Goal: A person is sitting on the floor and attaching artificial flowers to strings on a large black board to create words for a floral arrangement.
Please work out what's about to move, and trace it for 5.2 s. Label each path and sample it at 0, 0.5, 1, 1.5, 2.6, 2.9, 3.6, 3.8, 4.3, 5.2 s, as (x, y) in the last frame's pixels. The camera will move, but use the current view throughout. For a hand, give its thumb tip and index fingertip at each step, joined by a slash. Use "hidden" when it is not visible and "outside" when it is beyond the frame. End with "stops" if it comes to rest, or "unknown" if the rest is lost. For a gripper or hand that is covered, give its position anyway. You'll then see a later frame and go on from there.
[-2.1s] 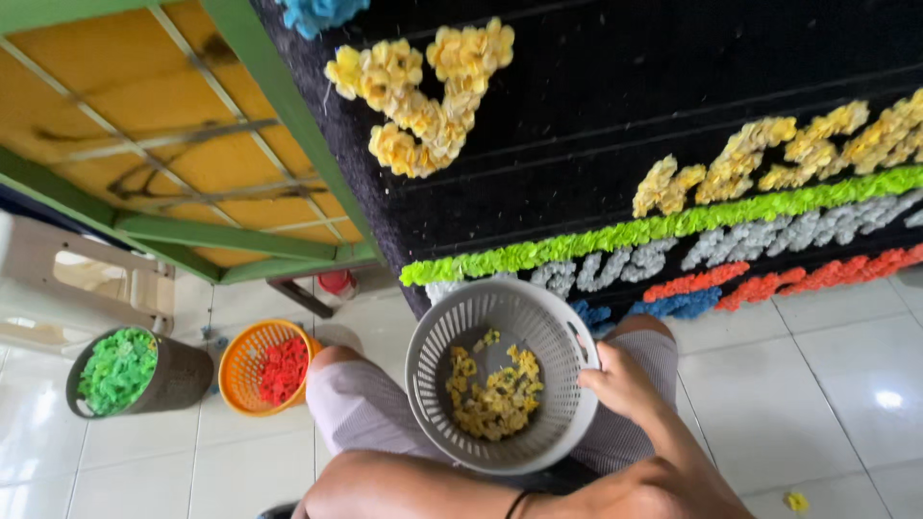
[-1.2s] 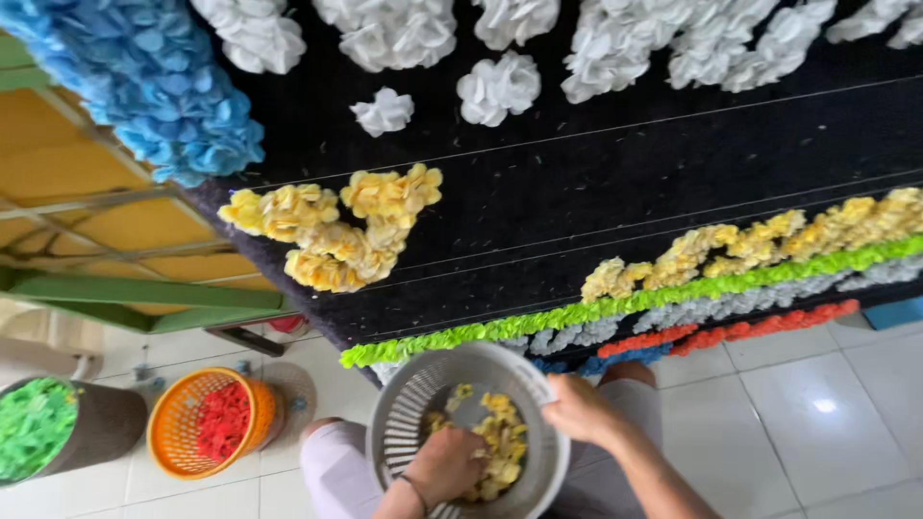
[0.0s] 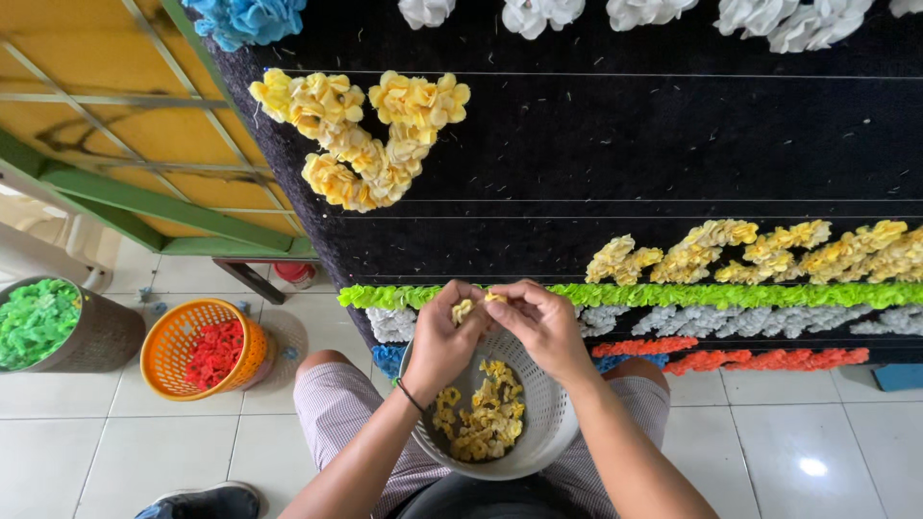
yellow artificial flower: (495, 298) (487, 176) (474, 163) (481, 148) (481, 148) hidden hidden hidden hidden hidden
pale yellow artificial flowers: (461, 310) (445, 264) (438, 251) (429, 242) (501, 155) (485, 147) stops
yellow artificial flower: hidden hidden hidden hidden hidden hidden hidden hidden (591, 277) (516, 140)
left hand: (489, 308)/(493, 299) (480, 250)/(488, 239) (465, 227)/(472, 208) (460, 240)/(455, 175) (482, 222)/(476, 143) (493, 231)/(480, 154) (543, 252)/(544, 237) (595, 261)/(587, 240) (576, 286)/(574, 276) (493, 216)/(496, 144)
right hand: (485, 308)/(482, 297) (495, 163)/(492, 166) (485, 147)/(481, 161) (461, 206)/(463, 217) (507, 146)/(515, 157) (485, 130)/(488, 149) (578, 144)/(593, 151) (658, 229)/(661, 237) (581, 289)/(582, 280) (521, 128)/(521, 126)

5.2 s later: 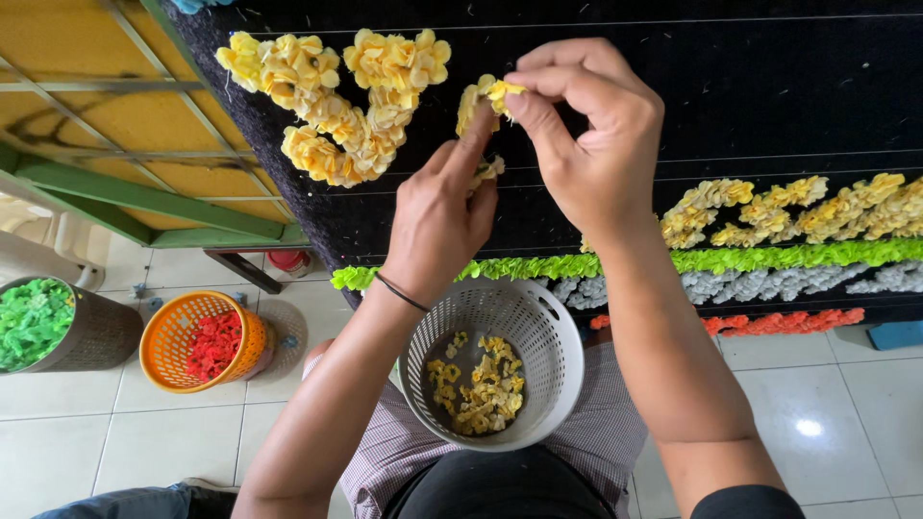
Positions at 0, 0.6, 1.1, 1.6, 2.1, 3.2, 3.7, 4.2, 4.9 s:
yellow artificial flower: (503, 95) (478, 89) (485, 84) (485, 84) hidden hidden hidden hidden hidden
small bunch of pale yellow flowers: (487, 172) (477, 179) (458, 159) (469, 148) (464, 144) (480, 59) (489, 57) (491, 69) (491, 69)
small bunch of yellow flowers: hidden hidden hidden hidden hidden hidden hidden (599, 235) (512, 246)
left hand: (485, 184)/(483, 106) (476, 192)/(472, 113) (477, 174)/(466, 124) (473, 168)/(461, 120) (459, 153)/(461, 139) (481, 166)/(468, 90) (511, 207)/(518, 178) (599, 242)/(606, 219) (532, 256)/(528, 242)
right hand: (508, 83)/(508, 81) (486, 77)/(498, 105) (471, 144)/(471, 147) (475, 117)/(475, 115) (487, 68)/(489, 78) (477, 47)/(497, 71) (490, 52)/(506, 86) (656, 228)/(651, 236) (531, 248)/(531, 250)

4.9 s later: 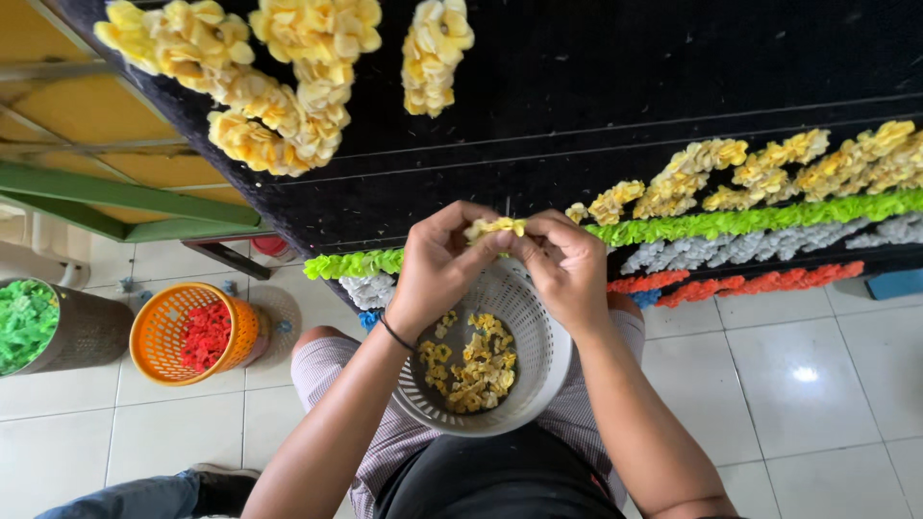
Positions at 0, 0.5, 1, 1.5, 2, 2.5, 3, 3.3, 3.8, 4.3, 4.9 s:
yellow artificial flower: (509, 226) (488, 91) (437, 20) (439, 18) hidden hidden hidden hidden hidden hidden hidden
small bunch of yellow flowers: (485, 229) (418, 157) (443, 142) (417, 128) (422, 135) (410, 150) (403, 183) (394, 176) (438, 147) (432, 121) (438, 120)
bright yellow artificial flower: hidden hidden hidden (488, 35) outside (460, 17) (460, 17) (460, 17) (460, 17) (460, 17) hidden
left hand: (506, 239)/(502, 223) (439, 160)/(413, 110) (455, 144)/(455, 135) (428, 136)/(428, 94) (429, 139)/(433, 120) (405, 165)/(415, 129) (413, 190)/(406, 166) (402, 184)/(402, 154) (411, 182)/(376, 114) (412, 170)/(378, 105) (544, 226)/(544, 210)
right hand: (504, 230)/(506, 232) (496, 83)/(496, 82) (444, 10)/(461, 36) (488, 34)/(486, 32) outside/(500, 27) (417, 169)/(430, 134) (422, 116)/(422, 126) (417, 88)/(448, 106) (434, 136)/(441, 151) (434, 126)/(470, 143) (516, 293)/(530, 306)

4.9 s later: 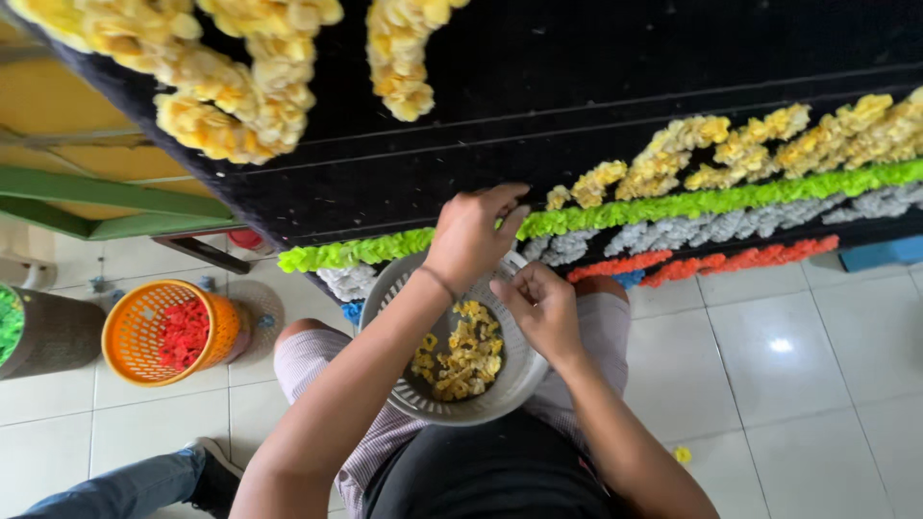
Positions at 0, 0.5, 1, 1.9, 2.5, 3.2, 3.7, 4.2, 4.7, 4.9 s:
small bunch of yellow flowers: hidden (542, 239) (506, 250) (362, 143) (361, 125) (370, 151) (385, 132) (380, 168) (411, 173) (417, 186)
yellow artificial flower: hidden hidden hidden (439, 134) (412, 108) (411, 107) hidden hidden hidden hidden
yellow artificial flower: hidden hidden hidden hidden hidden (442, 162) (426, 107) (428, 113) hidden hidden
yellow artificial flower: hidden hidden hidden hidden hidden hidden hidden (461, 146) (440, 104) (444, 111)
left hand: (525, 211)/(525, 194) (542, 250)/(545, 234) (519, 275)/(516, 246) (380, 145)/(376, 133) (366, 132)/(369, 106) (356, 153)/(373, 127) (381, 137)/(395, 123) (395, 169)/(388, 139) (420, 176)/(429, 156) (428, 201)/(423, 156)
right hand: (498, 280)/(513, 292) (586, 210)/(605, 194) (519, 259)/(523, 260) (440, 132)/(440, 126) (413, 95)/(465, 112) (442, 152)/(443, 155) (430, 92)/(463, 105) (458, 138)/(453, 144) (432, 98)/(473, 116) (433, 172)/(454, 168)

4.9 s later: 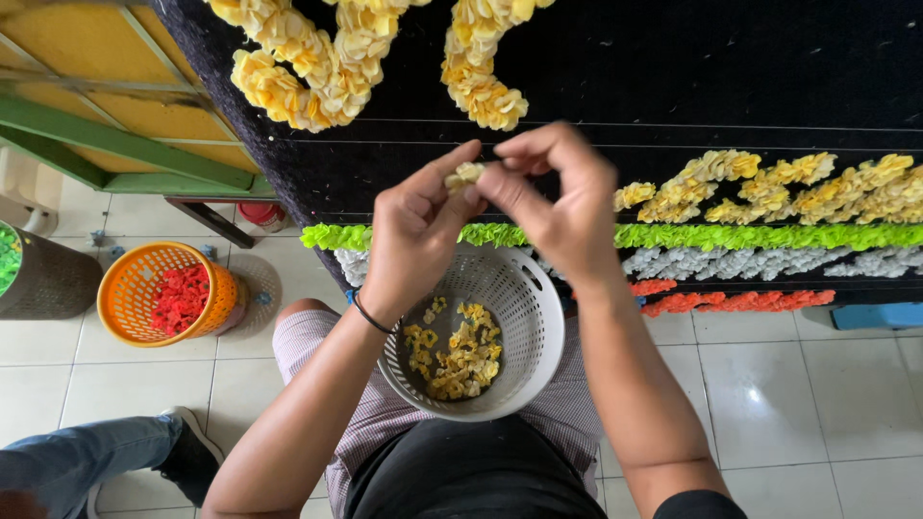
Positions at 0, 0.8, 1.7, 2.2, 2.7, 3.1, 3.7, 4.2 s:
small bunch of yellow flowers: (464, 176) (500, 232) (504, 234) (503, 272) (515, 272) (531, 130) (528, 106) (528, 106)
left hand: (473, 192)/(473, 148) (488, 231)/(488, 233) (483, 237)/(485, 226) (472, 290)/(479, 291) (472, 277)/(481, 278) (468, 284)/(469, 275) (489, 280)/(493, 272) (619, 200)/(631, 190)
right hand: (488, 162)/(508, 163) (500, 230)/(502, 224) (509, 237)/(502, 227) (506, 282)/(503, 271) (520, 275)/(513, 264) (527, 121)/(530, 129) (563, 146)/(592, 166) (557, 289)/(567, 303)

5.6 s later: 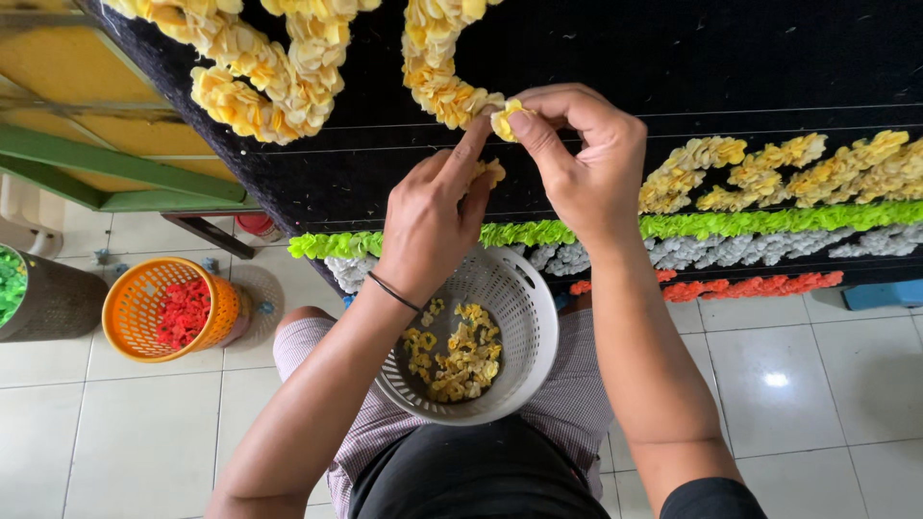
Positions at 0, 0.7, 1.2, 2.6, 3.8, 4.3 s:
small bunch of yellow flowers: (489, 173) (483, 167) (494, 173) (480, 136) (542, 77) (534, 64)
yellow artificial flower: (506, 120) (504, 101) hidden hidden hidden hidden
left hand: (486, 177)/(483, 114) (489, 167)/(481, 129) (496, 172)/(485, 99) (478, 142)/(474, 112) (524, 157)/(512, 93) (510, 185)/(517, 160)
right hand: (512, 108)/(514, 117) (514, 96)/(527, 77) (515, 101)/(515, 108) (522, 85)/(553, 92) (548, 55)/(556, 74) (574, 58)/(599, 73)

